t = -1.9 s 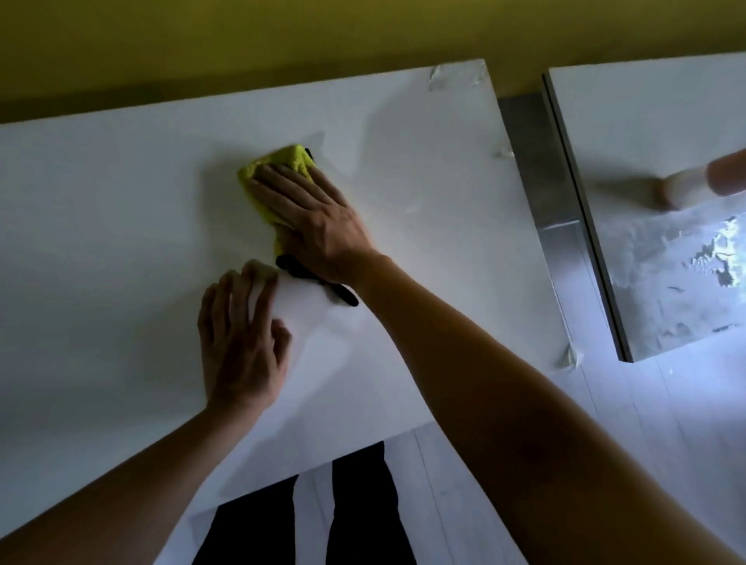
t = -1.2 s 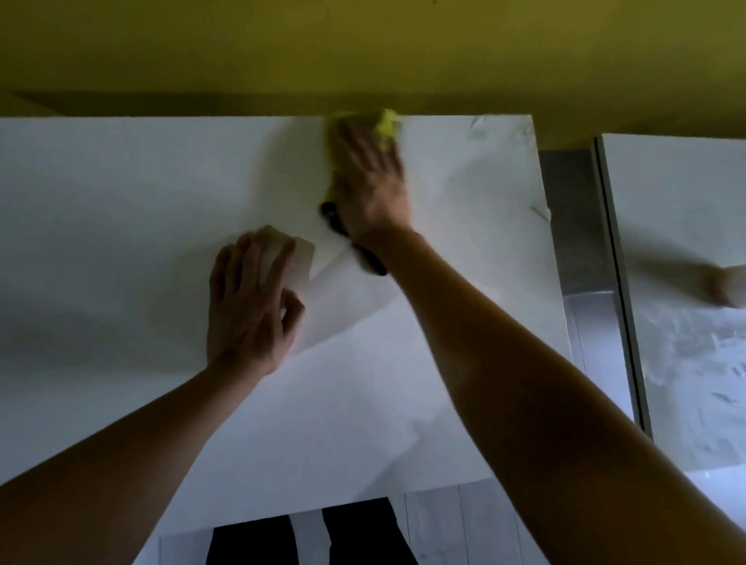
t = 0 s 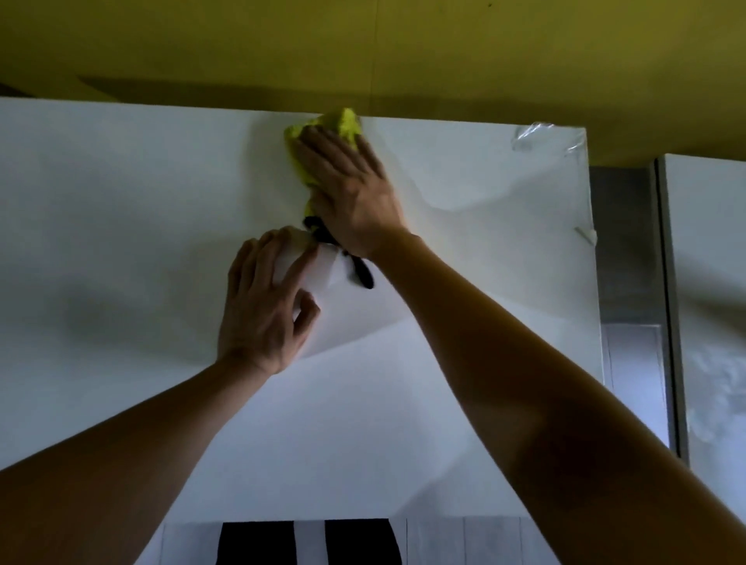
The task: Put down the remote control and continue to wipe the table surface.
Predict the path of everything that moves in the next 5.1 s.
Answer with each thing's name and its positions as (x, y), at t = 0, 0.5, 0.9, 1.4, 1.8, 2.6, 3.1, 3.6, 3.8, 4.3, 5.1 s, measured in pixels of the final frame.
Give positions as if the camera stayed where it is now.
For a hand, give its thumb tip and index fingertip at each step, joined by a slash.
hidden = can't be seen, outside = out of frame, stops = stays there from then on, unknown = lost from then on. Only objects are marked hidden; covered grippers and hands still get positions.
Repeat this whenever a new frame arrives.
yellow cloth with black trim and loop: (329, 165) (512, 216) (338, 273) (494, 362) (545, 424) (566, 152) (577, 237) (571, 179) (578, 292) (573, 232) (571, 257)
left hand: (301, 289)/(308, 240) (300, 290)/(299, 238) (285, 281)/(286, 239) (359, 305)/(366, 254) (460, 282)/(466, 237) (482, 230)/(494, 180) (486, 231)/(493, 182) (485, 225)/(493, 177) (483, 228)/(493, 179) (483, 222)/(494, 174) (476, 362)/(498, 315)
right hand: (318, 190)/(308, 141) (489, 218)/(517, 178) (307, 295)/(329, 243) (467, 368)/(508, 330) (515, 424)/(559, 393) (581, 130)/(603, 122) (603, 213)/(605, 222) (590, 163)/(597, 161) (599, 279)/(601, 282) (590, 221)/(604, 214) (582, 249)/(607, 237)

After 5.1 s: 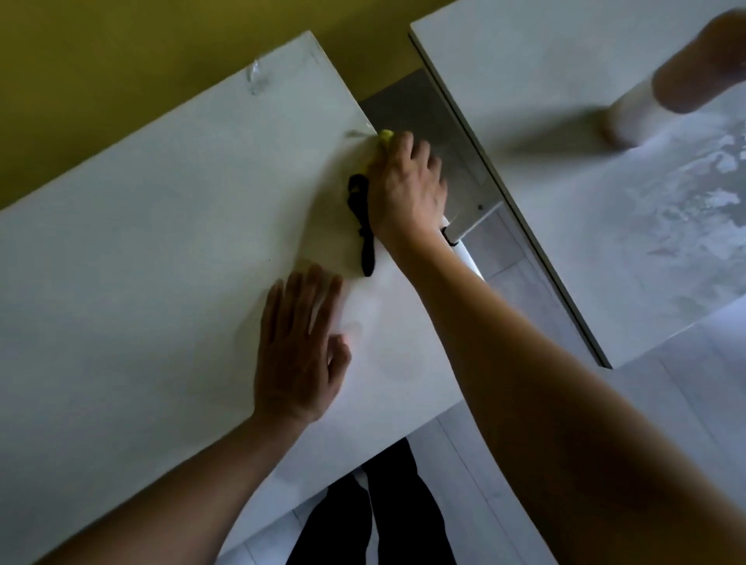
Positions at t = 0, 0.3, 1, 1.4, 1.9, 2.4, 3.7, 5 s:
yellow cloth with black trim and loop: (381, 177) (461, 301) (467, 312) (481, 348) (509, 367) (479, 384) (375, 447) (351, 460)
left hand: (335, 329)/(331, 276) (339, 332)/(330, 278) (337, 335)/(331, 277) (343, 361)/(337, 303) (346, 359)/(340, 302) (324, 418)/(341, 364) (287, 457)/(312, 407) (217, 501)/(249, 457)
right hand: (381, 166)/(401, 139) (471, 291)/(480, 276) (480, 297)/(493, 284) (495, 330)/(509, 325) (538, 373)/(564, 373) (505, 390)/(535, 407) (398, 456)/(421, 455) (369, 478)/(394, 472)

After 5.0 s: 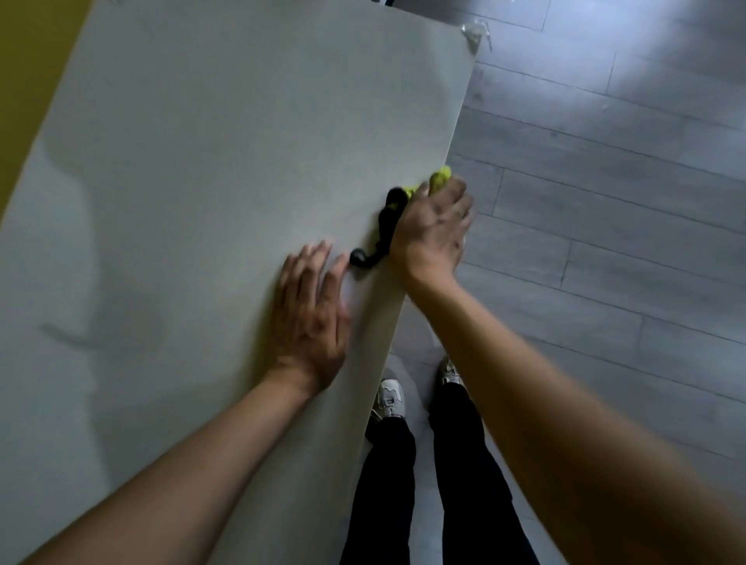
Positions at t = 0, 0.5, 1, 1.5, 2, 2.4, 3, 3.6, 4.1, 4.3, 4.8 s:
yellow cloth with black trim and loop: (410, 200) (419, 178) (364, 352) (394, 248) (345, 410) (373, 314) (370, 330) (332, 428) (307, 527) (325, 470) outside
left hand: (338, 293)/(335, 254) (306, 434)/(301, 378) (307, 432)/(302, 379) (306, 435)/(301, 380) (306, 435)/(302, 378) (302, 440)/(299, 383) (304, 439)/(300, 385) outside outside outside outside
right hand: (430, 182)/(447, 183) (438, 159)/(450, 167) (380, 341)/(407, 324) (415, 240)/(431, 238) (365, 397)/(390, 377) (391, 309)/(410, 298) (391, 323)/(405, 317) (339, 430)/(385, 402) (314, 533)/(358, 498) (334, 477)/(367, 450) outside

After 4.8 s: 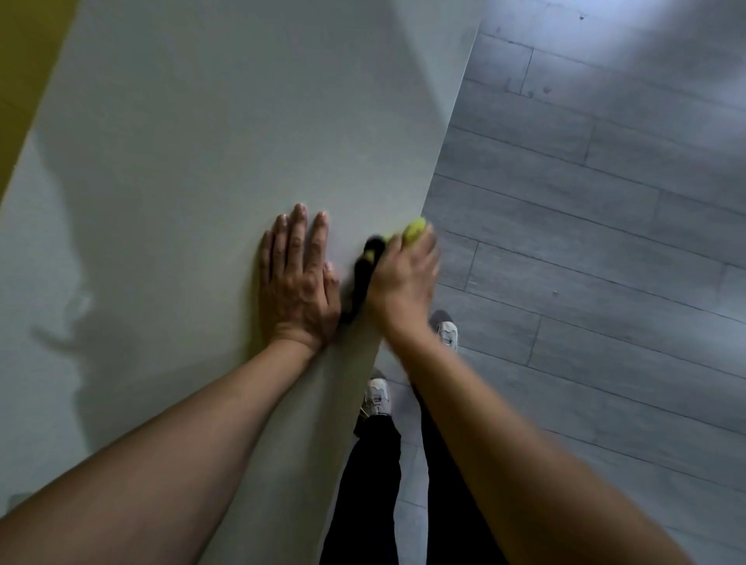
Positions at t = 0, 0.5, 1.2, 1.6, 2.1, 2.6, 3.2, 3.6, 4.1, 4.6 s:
yellow cloth with black trim and loop: (386, 252) (385, 253) (390, 239) (324, 436) (361, 324) (299, 524) (287, 556) outside outside outside
left hand: (327, 260)/(316, 215) (292, 340)/(282, 290) (260, 474)/(249, 420) (257, 474)/(250, 421) (253, 478)/(247, 426) (253, 475)/(248, 428) (251, 484)/(246, 428) (247, 500)/(250, 441) outside outside
right hand: (400, 233)/(426, 223) (398, 241)/(429, 228) (403, 227)/(433, 217) (333, 434)/(376, 404) (371, 324)/(405, 304) (309, 523)/(347, 487) (295, 563)/(334, 528) outside outside/(326, 552) outside

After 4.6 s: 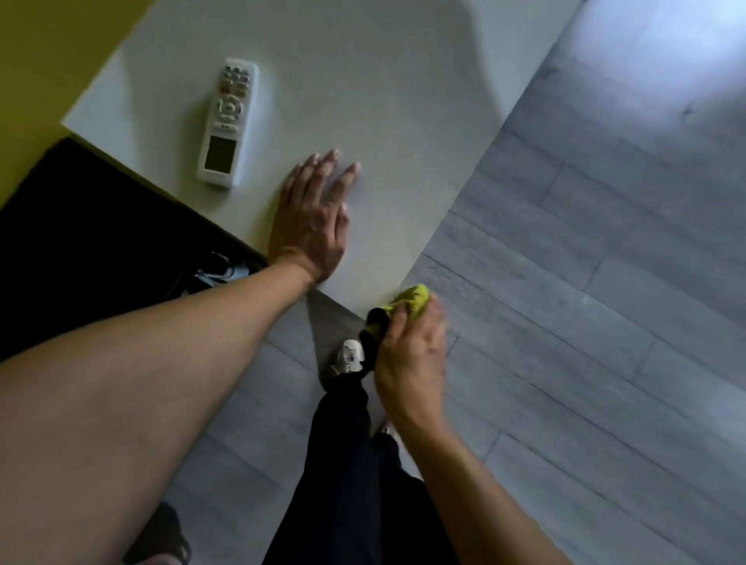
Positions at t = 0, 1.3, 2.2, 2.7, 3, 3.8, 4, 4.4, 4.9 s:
yellow cloth with black trim and loop: (392, 315) (370, 95) (306, 191) (347, 300) (286, 264) (230, 235) (266, 258) (145, 175) (192, 204)
white remote control: (228, 122) (242, 78) (270, 57) stops
left hand: (341, 205)/(350, 164) (248, 151)/(229, 113) (444, 277)/(393, 286) (450, 272)/(394, 284) (447, 262)/(395, 286) (414, 248)/(377, 272) (382, 205)/(336, 223) (366, 203)/(332, 228) (366, 203)/(330, 228)
right hand: (405, 305)/(421, 288) (357, 130)/(340, 81) (335, 204)/(288, 211) (361, 312)/(350, 324) (293, 275)/(287, 280) (255, 241)/(247, 251) (293, 256)/(284, 272) (154, 181)/(153, 190) (214, 209)/(206, 224)

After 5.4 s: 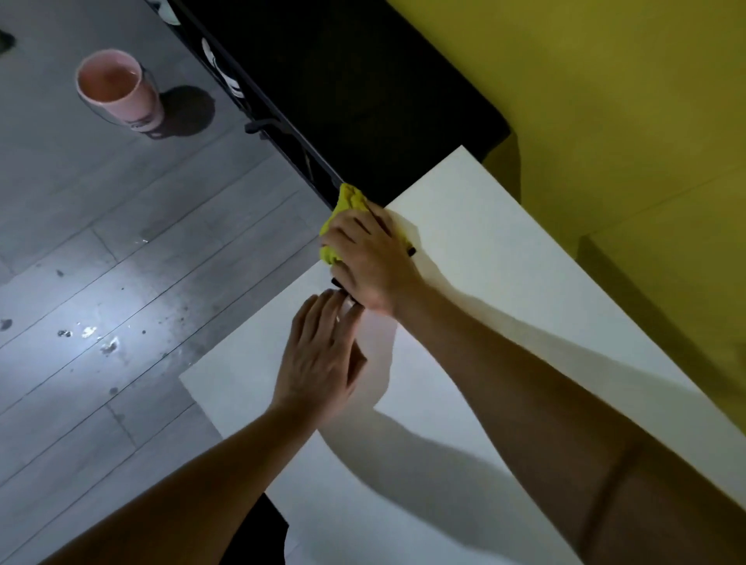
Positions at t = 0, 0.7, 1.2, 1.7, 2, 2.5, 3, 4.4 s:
yellow cloth with black trim and loop: (352, 228) (471, 174) (542, 239) (464, 170) (577, 280) (494, 197) (672, 376) (647, 354)
left hand: (354, 350)/(351, 297) (424, 247)/(428, 212) (436, 242)/(444, 204) (432, 242)/(444, 202) (441, 242)/(449, 201) (446, 240)/(465, 209) (514, 272)/(488, 234) (583, 398)/(575, 311)
right hand: (336, 266)/(334, 246) (474, 165)/(489, 149) (541, 237)/(551, 211) (470, 160)/(480, 146) (584, 272)/(590, 262) (504, 190)/(516, 180) (686, 377)/(692, 362) (659, 353)/(666, 336)

